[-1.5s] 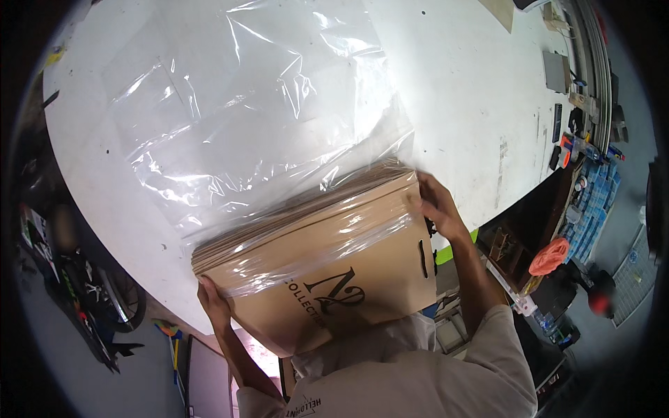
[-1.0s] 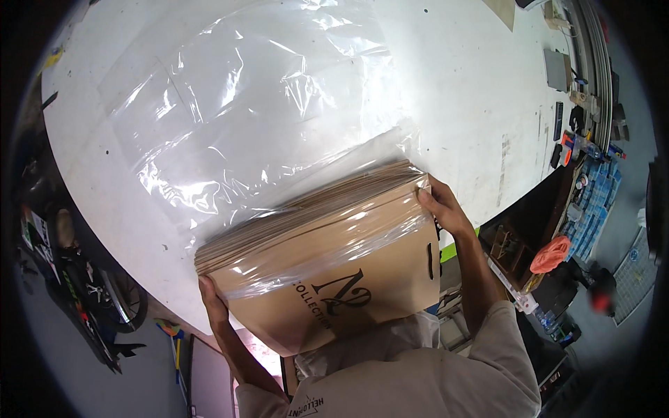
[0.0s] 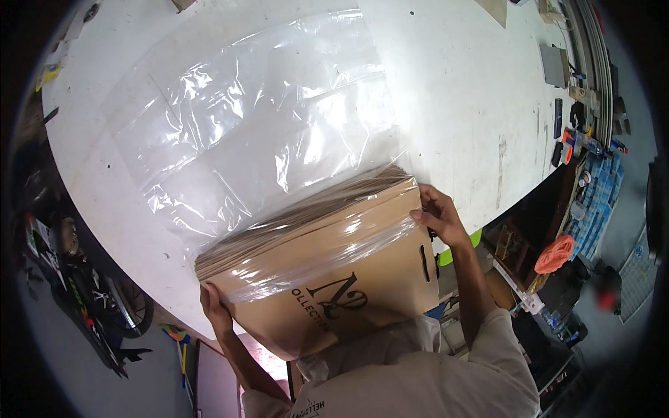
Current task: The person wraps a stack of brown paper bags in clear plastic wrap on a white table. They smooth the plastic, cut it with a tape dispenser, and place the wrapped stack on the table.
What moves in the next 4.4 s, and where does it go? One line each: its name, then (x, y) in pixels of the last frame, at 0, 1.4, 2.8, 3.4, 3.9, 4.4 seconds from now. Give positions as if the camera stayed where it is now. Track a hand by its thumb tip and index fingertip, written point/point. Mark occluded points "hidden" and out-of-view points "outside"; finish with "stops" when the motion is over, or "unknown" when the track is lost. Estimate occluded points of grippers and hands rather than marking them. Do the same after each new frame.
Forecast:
clear plastic bag: (270, 152) (272, 166) (276, 172) stops
left hand: (206, 284)/(207, 271) (211, 284)/(205, 272) (201, 278)/(204, 266) (197, 283)/(210, 268) (252, 306)/(224, 290) (255, 289)/(226, 282)
right hand: (415, 210)/(407, 185) (414, 211)/(405, 198) (416, 209)/(408, 201) (409, 202)/(399, 188) (395, 238)/(411, 198) (390, 229)/(409, 200)

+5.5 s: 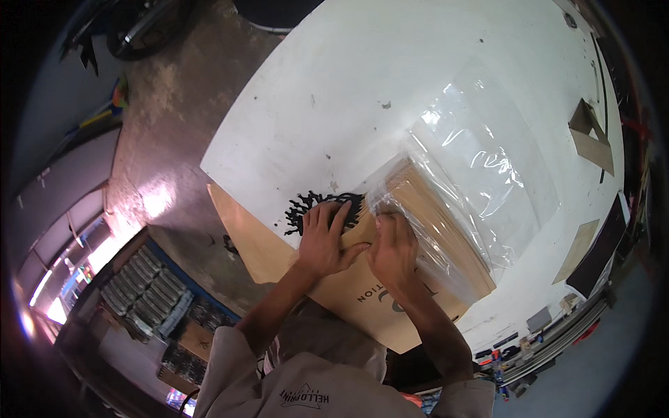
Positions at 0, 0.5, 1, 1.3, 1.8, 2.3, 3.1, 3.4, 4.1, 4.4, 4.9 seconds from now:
stack of brown paper bags: (397, 256) (393, 257) (406, 265) (411, 270) (408, 277) (414, 272) (421, 273) (418, 272) (367, 254) (424, 274) (426, 276)
clear plastic bag: (465, 183) (451, 190) (471, 188) (467, 193) (468, 209) (479, 209) (488, 222) (488, 221) (500, 226) (491, 223) (493, 222)
left hand: (365, 244)/(347, 201) (363, 247)/(352, 202) (366, 220)/(346, 178) (391, 180)/(375, 160) (312, 169)/(310, 156) (342, 161)/(334, 148) (349, 150)/(350, 148) (355, 151)/(354, 149) (473, 251)/(482, 218) (476, 286)/(485, 260) (482, 276)/(485, 255)
right hand: (380, 228)/(380, 217) (364, 236)/(365, 230) (499, 289)/(513, 290) (488, 285)/(484, 271) (472, 302)/(471, 284) (471, 289)/(471, 279) (486, 276)/(468, 277) (480, 277)/(467, 275) (399, 359)/(394, 348) (397, 333)/(389, 317) (393, 324)/(385, 313)

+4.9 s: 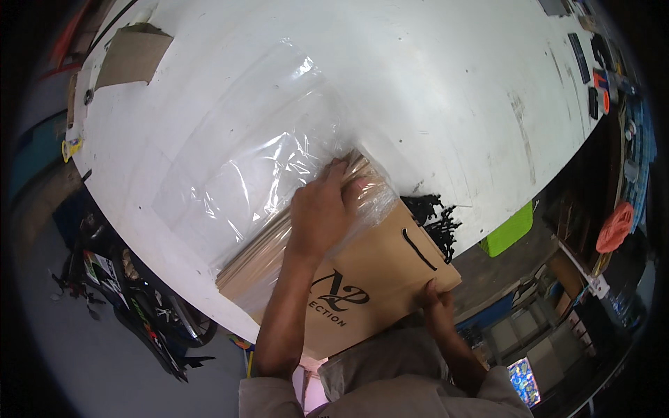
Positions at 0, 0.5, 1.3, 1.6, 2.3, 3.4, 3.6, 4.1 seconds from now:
stack of brown paper bags: (343, 259) (333, 259) (340, 253) (337, 249) (339, 257) (318, 267) (322, 271) (327, 270)
clear plastic bag: (274, 172) (267, 169) (274, 157) (275, 152) (277, 156) (280, 188) (284, 195) (287, 195)
left hand: (362, 181)/(340, 161) (369, 187)/(351, 152) (379, 186)/(358, 166) (374, 187)/(368, 159) (386, 195)/(383, 170) (219, 300)/(234, 281) (230, 305)/(241, 290) (227, 304)/(242, 288)
right hand: (430, 283)/(424, 274) (445, 251)/(465, 219) (403, 237)/(410, 205) (403, 234)/(411, 206) (401, 234)/(409, 206) (382, 181)/(378, 170) (396, 191)/(391, 181) (394, 186)/(398, 192)

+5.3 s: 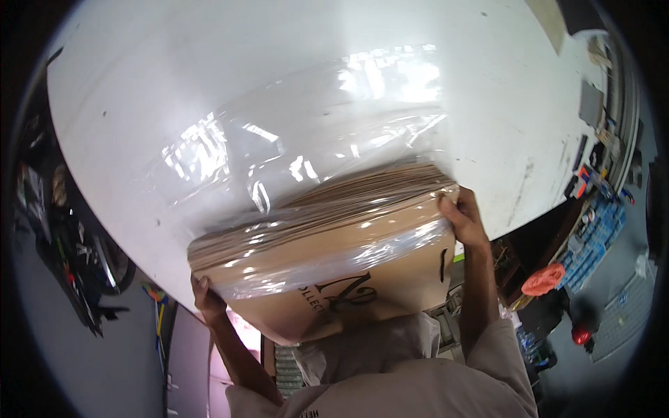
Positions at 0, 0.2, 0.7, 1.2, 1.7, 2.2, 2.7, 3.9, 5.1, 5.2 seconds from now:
stack of brown paper bags: (329, 256) (328, 265) (319, 261) (322, 261) (323, 260) (330, 258) (333, 256) (326, 269) (330, 263) (329, 263)
clear plastic bag: (314, 178) (299, 184) (289, 194) (294, 198) (297, 198) (316, 202) (326, 202) (310, 224) (314, 231) (317, 231)
left hand: (198, 277)/(201, 252) (205, 262)/(209, 246) (211, 271)/(205, 231) (215, 275)/(213, 243) (215, 261)/(216, 239) (198, 260)/(205, 247) (186, 257)/(199, 239) (213, 273)/(215, 246) (210, 266)/(215, 249) (208, 269)/(212, 251)
right hand: (439, 201)/(428, 185) (453, 214)/(446, 191) (463, 199)/(455, 181) (467, 188)/(462, 172) (468, 182)/(453, 177) (455, 208)/(440, 181) (451, 206)/(440, 192) (459, 194)/(448, 181) (457, 193)/(448, 169) (449, 191)/(438, 180)

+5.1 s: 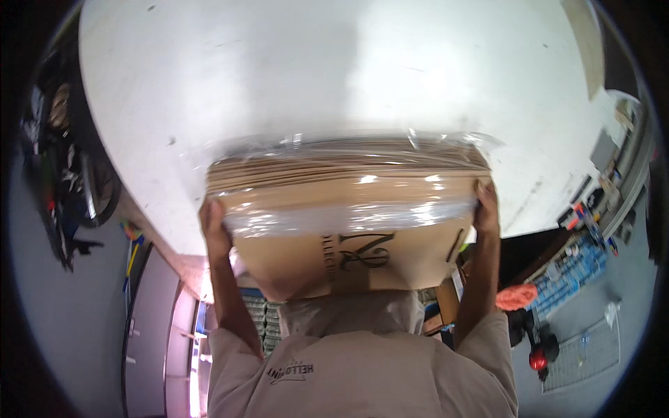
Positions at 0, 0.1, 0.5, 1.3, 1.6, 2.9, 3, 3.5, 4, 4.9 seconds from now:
stack of brown paper bags: (350, 219) (347, 219) (345, 214) (344, 213) (344, 219) (349, 217) (358, 218) (339, 251) (348, 242) (360, 215)
clear plastic bag: (347, 183) (352, 183) (355, 180) (359, 189) (349, 194) (335, 198) (335, 198) (336, 198) (345, 190) (333, 185)
left hand: (217, 201)/(225, 185) (214, 205)/(220, 186) (207, 196)/(215, 180) (202, 193)/(216, 179) (222, 211)/(224, 190) (281, 241)/(255, 208) (288, 247)/(256, 215) (311, 284)/(263, 234) (310, 266)/(269, 229) (302, 248)/(260, 209)
right hand: (479, 184)/(472, 162) (473, 180)/(462, 168) (475, 183)/(460, 169) (472, 192)/(464, 171) (466, 196)/(454, 184) (387, 253)/(405, 244) (313, 262)/(307, 262) (308, 261)/(289, 256) (305, 257)/(294, 252) (292, 262)/(283, 258)

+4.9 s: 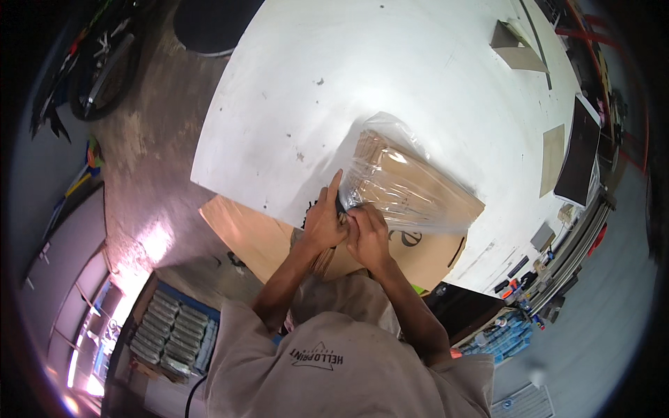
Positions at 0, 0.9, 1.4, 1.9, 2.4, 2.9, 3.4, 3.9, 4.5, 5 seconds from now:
stack of brown paper bags: (402, 209) (413, 221) (426, 230) (426, 236) (437, 230) (439, 223) stops
clear plastic bag: (402, 180) (405, 187) (411, 180) (402, 197) (410, 194) (411, 188) (433, 168) (508, 155) (628, 239) (650, 221)
left hand: (348, 221)/(333, 176) (356, 196)/(350, 160) (345, 176)/(333, 139) (348, 119)/(357, 134) (361, 125)/(357, 124) (362, 115)/(358, 116) (385, 97)/(398, 89) (464, 16)/(466, 7) unknown
right hand: (353, 221)/(351, 213) (429, 228)/(463, 222) (452, 227)/(470, 221) (486, 223)/(464, 214) (479, 217)/(472, 209) (486, 199)/(471, 202) (499, 192)/(499, 187) (584, 209)/(580, 198) unknown

